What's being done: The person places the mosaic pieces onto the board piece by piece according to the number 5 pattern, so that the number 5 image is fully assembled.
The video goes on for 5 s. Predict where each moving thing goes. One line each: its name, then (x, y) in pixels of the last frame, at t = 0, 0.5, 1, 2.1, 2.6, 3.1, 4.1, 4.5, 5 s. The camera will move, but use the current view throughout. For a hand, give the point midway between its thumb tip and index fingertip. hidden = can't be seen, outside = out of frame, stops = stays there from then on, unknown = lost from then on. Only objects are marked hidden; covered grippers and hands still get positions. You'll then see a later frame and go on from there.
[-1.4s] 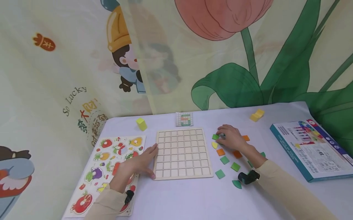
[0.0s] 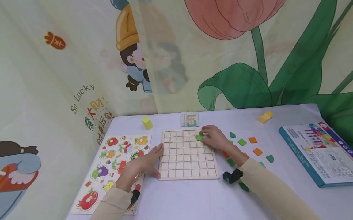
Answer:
light green square tile: (242, 142) (242, 142) (242, 142) (197, 136) (193, 138) stops
light green square tile: (231, 142) (231, 142) (231, 142) (231, 142) (231, 142) (231, 142) (231, 142) (230, 142) (208, 136)
right hand: (200, 137) (233, 134) (243, 142) (197, 137) (193, 138) (195, 137) (231, 143) (231, 143) (209, 137)

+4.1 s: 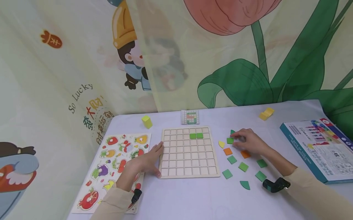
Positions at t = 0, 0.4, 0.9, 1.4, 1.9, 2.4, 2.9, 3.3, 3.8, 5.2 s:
light green square tile: (230, 141) (230, 141) (209, 134) (187, 136) stops
dark green quarter-circle tile: (233, 132) (233, 132) (233, 132) (233, 132) (233, 132) (233, 132) (233, 132) (233, 132) (231, 132) (179, 138)
right hand: (232, 141) (231, 141) (210, 135) (188, 137) (186, 137) (191, 135) (221, 130) (234, 132) (231, 133) (179, 138)

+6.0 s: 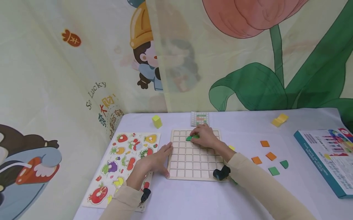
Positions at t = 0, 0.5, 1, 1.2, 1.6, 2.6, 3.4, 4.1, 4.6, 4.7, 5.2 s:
orange square tile: (265, 144) (265, 144) (265, 144) (265, 144) (264, 143) (199, 143) (189, 145) stops
right hand: (190, 139) (204, 133) (259, 136) (267, 142) (267, 144) (200, 144) (191, 145) (195, 143) (191, 146) (192, 145) (220, 145)

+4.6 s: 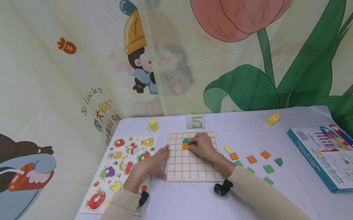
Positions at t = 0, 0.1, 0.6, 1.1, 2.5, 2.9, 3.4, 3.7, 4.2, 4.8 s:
orange square tile: (234, 156) (234, 156) (234, 156) (234, 156) (193, 152) (188, 152) stops
right hand: (187, 147) (188, 147) (216, 145) (235, 155) (195, 153) (188, 153) (187, 153) (187, 153) (188, 152) (191, 153)

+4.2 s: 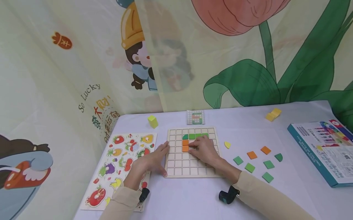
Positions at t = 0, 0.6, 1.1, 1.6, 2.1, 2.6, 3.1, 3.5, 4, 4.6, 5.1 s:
orange square tile: (252, 155) (252, 155) (252, 155) (252, 155) (242, 149) (203, 149) (193, 149) stops
right hand: (188, 149) (191, 149) (238, 147) (250, 156) (242, 151) (203, 149) (192, 149) (192, 150) (202, 146) (260, 146) (265, 151)

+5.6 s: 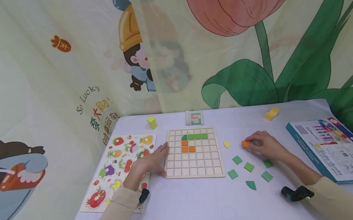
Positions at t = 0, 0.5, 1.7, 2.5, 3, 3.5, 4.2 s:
orange square tile: (246, 144) (200, 149) stops
yellow quarter-circle tile: (226, 144) (226, 144) (226, 144) (229, 145) (230, 146) (223, 146) (206, 148)
right hand: (246, 145) (200, 149) (215, 143) (230, 149) (229, 147) (222, 147) (204, 149)

